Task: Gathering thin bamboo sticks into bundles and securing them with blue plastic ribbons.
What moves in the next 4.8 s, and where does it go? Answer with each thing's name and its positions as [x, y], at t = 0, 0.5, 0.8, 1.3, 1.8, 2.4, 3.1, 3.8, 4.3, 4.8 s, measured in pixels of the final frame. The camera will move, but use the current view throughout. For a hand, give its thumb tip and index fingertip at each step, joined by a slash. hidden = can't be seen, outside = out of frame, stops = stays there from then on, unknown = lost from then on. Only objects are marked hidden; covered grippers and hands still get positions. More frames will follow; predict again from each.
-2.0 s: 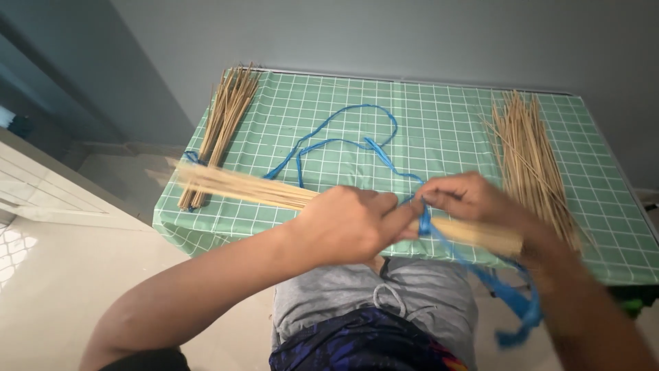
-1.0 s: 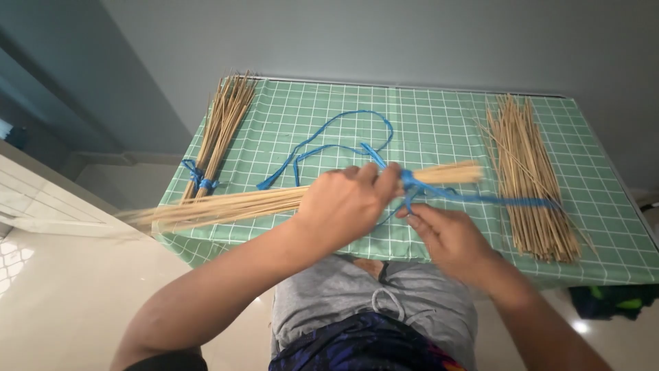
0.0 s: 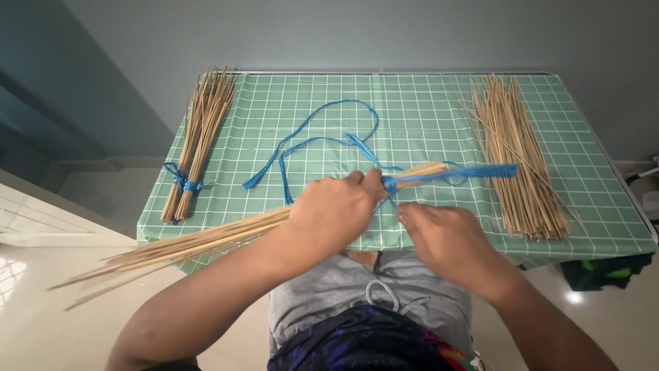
bundle of bamboo sticks: [263, 224] [313, 235] [345, 192] [341, 245] [343, 251] [341, 252] [340, 256] [343, 259] [344, 257] [344, 253]
blue plastic ribbon: [390, 185] [419, 252] [388, 172] [377, 168] [378, 177] [378, 179] [374, 183] [375, 189] [371, 187] [370, 179]
left hand: [376, 190]/[368, 181] [398, 251]/[405, 229] [380, 182]/[386, 159] [376, 172]/[374, 162] [371, 171]/[368, 161] [376, 176]/[378, 171] [380, 175]/[375, 175] [373, 190]/[380, 179] [373, 184]/[369, 185] [369, 179]/[368, 186]
right hand: [404, 217]/[402, 221] [417, 203]/[416, 218] [409, 200]/[404, 210] [388, 180]/[380, 169] [386, 174]/[389, 168] [382, 176]/[383, 171] [379, 178]/[376, 175] [380, 172]/[377, 177] [379, 191]/[385, 171] [379, 191]/[376, 187]

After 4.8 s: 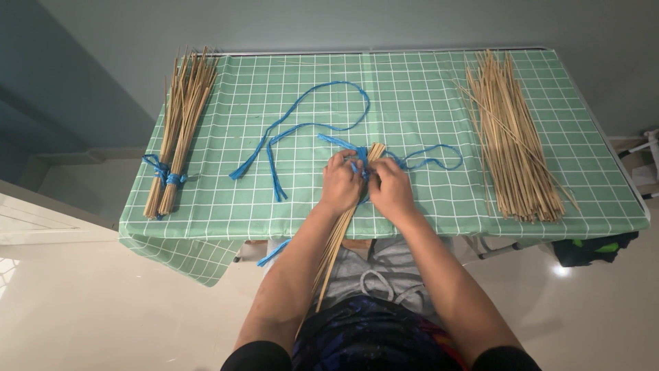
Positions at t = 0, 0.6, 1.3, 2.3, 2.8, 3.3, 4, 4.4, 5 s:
bundle of bamboo sticks: [337, 239] [338, 237] [338, 237] [339, 229] [330, 235] [323, 240] [317, 249] stops
left hand: [361, 163]/[360, 170] [363, 164]/[359, 167] [362, 162]/[359, 166] [365, 147]/[364, 146] [360, 161]/[360, 155] [366, 166]/[363, 157] [353, 167]/[359, 163] [356, 165]/[349, 163] [356, 167]/[352, 179]
right hand: [371, 175]/[367, 171] [365, 178]/[372, 180] [374, 176]/[375, 175] [391, 164]/[381, 166] [376, 164]/[385, 154] [363, 166]/[362, 165] [369, 158]/[372, 142] [363, 166]/[364, 162] [359, 175]/[361, 172]

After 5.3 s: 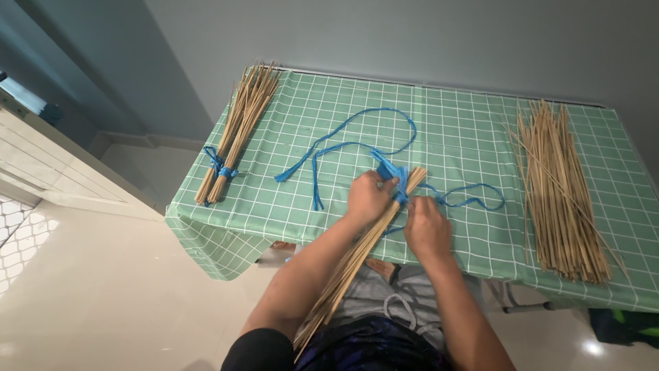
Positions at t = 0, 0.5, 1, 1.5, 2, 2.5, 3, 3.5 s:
bundle of bamboo sticks: [354, 260] [359, 253] [372, 250] [577, 189] [591, 220] [296, 116] [263, 134] [264, 127]
blue plastic ribbon: [401, 192] [406, 187] [425, 184] [646, 111] [421, 243] [274, 191] [244, 176] [244, 175]
left hand: [397, 182]/[385, 190] [398, 166]/[390, 175] [403, 160]/[395, 159] [382, 194]/[381, 182] [379, 247]/[383, 233] [271, 205]/[273, 203] [239, 193]/[232, 168] [238, 187]/[227, 173]
right hand: [411, 207]/[412, 206] [416, 201]/[419, 201] [367, 235]/[371, 221] [516, 197]/[531, 175] [488, 217]/[478, 197] [397, 285]/[405, 256] [399, 276]/[406, 249] [400, 276]/[407, 250]

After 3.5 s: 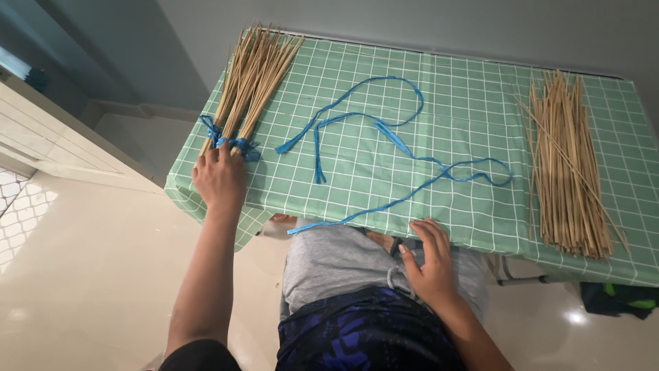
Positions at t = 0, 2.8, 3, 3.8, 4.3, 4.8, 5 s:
bundle of bamboo sticks: [263, 95] [270, 117] stops
right hand: [403, 250]/[411, 225] [415, 248]/[417, 238] [466, 226]/[475, 214] [538, 186]/[567, 178] [552, 196]/[565, 194] [560, 195]/[564, 195] [565, 194]/[567, 194]

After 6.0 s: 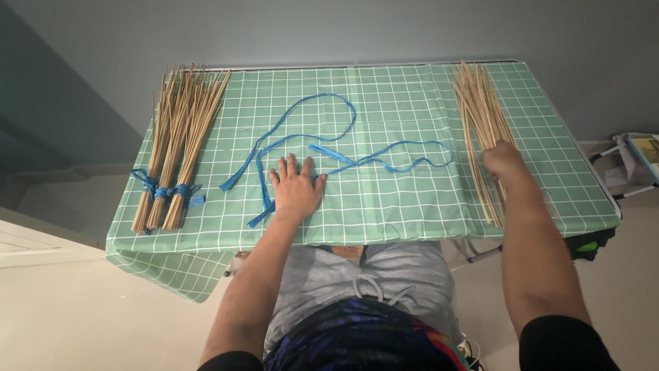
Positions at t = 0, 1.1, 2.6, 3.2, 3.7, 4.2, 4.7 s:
bundle of bamboo sticks: [490, 134] [497, 76] [362, 104] [367, 105] [357, 100] [325, 104] [276, 112]
left hand: [324, 176]/[309, 160] [322, 178]/[307, 162] [391, 148]/[384, 138] [386, 160]/[382, 163] [381, 165]/[376, 173] [361, 171]/[365, 162] [315, 159]/[317, 181]
right hand: [490, 154]/[496, 150] [467, 91]/[463, 94] [341, 178]/[349, 197] [333, 187]/[340, 189] [328, 195]/[333, 186] [338, 203]/[338, 184] [490, 159]/[487, 158]

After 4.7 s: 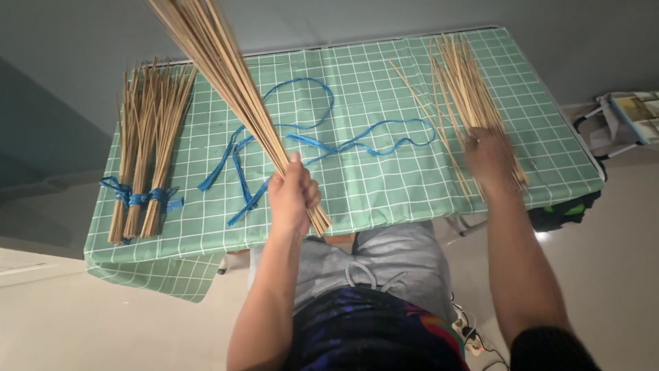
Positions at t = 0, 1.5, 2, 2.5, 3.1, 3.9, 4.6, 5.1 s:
bundle of bamboo sticks: [247, 108] [317, 115] [318, 116] [325, 114] [323, 115] [288, 114] [309, 108] [295, 111]
few thin bamboo sticks: [449, 129] [447, 123] [452, 119] [465, 59] [496, 68] [365, 91] [320, 116] [305, 124]
left hand: [293, 154]/[297, 176] [348, 175]/[342, 197] [348, 176]/[342, 197] [350, 178]/[347, 197] [348, 180]/[351, 187] [322, 172]/[322, 162] [343, 160]/[339, 159] [327, 151]/[335, 164]
right hand: [472, 138]/[470, 138] [464, 139]/[465, 143] [468, 138]/[470, 141] [476, 91]/[460, 101] [484, 70]/[467, 94] [354, 131]/[348, 157] [335, 167]/[341, 138] [335, 188]/[345, 145]

